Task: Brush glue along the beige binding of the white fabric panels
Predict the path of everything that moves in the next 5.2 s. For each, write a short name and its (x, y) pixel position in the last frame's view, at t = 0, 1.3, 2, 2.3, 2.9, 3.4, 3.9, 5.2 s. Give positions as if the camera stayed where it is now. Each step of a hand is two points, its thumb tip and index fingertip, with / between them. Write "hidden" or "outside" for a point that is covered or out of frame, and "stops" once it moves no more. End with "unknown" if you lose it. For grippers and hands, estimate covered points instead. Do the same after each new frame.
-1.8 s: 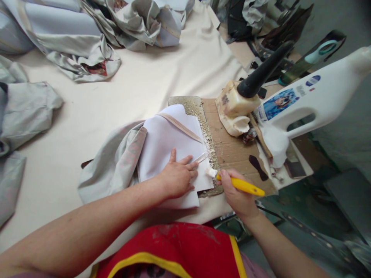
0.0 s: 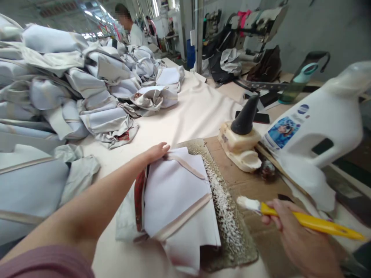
yellow-handled glue brush: (296, 218) (212, 166) (218, 173) (215, 172) (215, 169) (219, 184) (221, 192) (236, 243)
left hand: (171, 149)/(169, 146) (190, 178)/(188, 172) (191, 177)/(189, 173) (189, 174)/(188, 174) (186, 172)/(189, 174) stops
right hand: (268, 195)/(261, 201) (203, 162)/(207, 172) (205, 170)/(212, 179) (204, 170)/(211, 179) (204, 166)/(209, 175) (208, 181)/(213, 192) (209, 186)/(215, 198) (218, 226)/(226, 242)

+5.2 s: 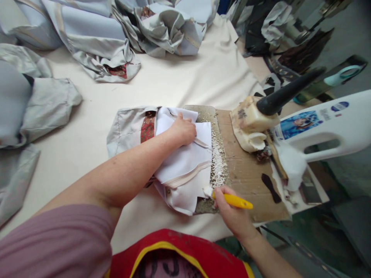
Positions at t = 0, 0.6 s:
yellow-handled glue brush: (230, 199) (245, 222)
right hand: (216, 185)/(218, 198) (223, 205)/(220, 215)

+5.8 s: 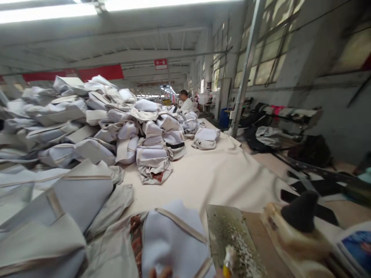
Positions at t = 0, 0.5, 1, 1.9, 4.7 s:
white fabric panel with beige binding and grey lining: hidden (161, 251) outside outside (198, 267)

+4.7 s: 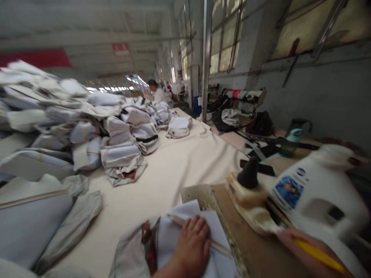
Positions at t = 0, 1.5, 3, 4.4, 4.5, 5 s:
yellow-handled glue brush: hidden (247, 234) (256, 258) outside outside (228, 205)
white fabric panel with beige binding and grey lining: (171, 247) hidden outside outside outside outside

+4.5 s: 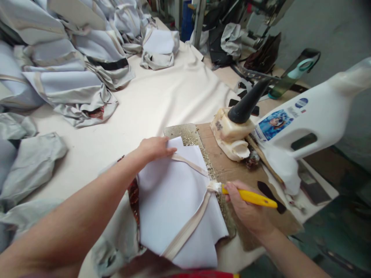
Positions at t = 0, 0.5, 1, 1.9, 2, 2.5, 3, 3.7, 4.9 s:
yellow-handled glue brush: (245, 195) (212, 143) (294, 162) (200, 123) (203, 130) (203, 129) (206, 145) (212, 146) (215, 160)
white fabric panel with beige binding and grey lining: (165, 204) (166, 205) (144, 98) (155, 182) (156, 182) (156, 181) (157, 183) (157, 186) (157, 188)
left hand: (176, 150)/(169, 142) (168, 155)/(167, 152) (102, 111)/(75, 101) (187, 161)/(188, 151) stops
right hand: (226, 185)/(226, 196) (204, 137)/(203, 146) (277, 146)/(263, 152) (195, 122)/(193, 130) (197, 127)/(196, 136) (195, 126)/(195, 134) (198, 141)/(203, 151) (202, 145)/(204, 155) (206, 159)/(208, 168)

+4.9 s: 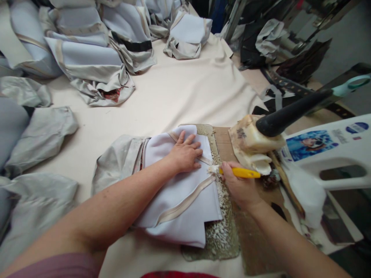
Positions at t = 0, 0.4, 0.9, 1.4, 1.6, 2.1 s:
yellow-handled glue brush: (235, 171) (238, 185) (238, 203) (236, 187) (236, 192) (260, 251)
left hand: (200, 167)/(201, 156) (206, 185)/(206, 172) (202, 205)/(203, 196) stops
right hand: (225, 168)/(224, 178) (229, 176)/(227, 187) (226, 194)/(226, 207) (223, 179)/(221, 189) (223, 182)/(224, 194) (239, 231)/(237, 243)

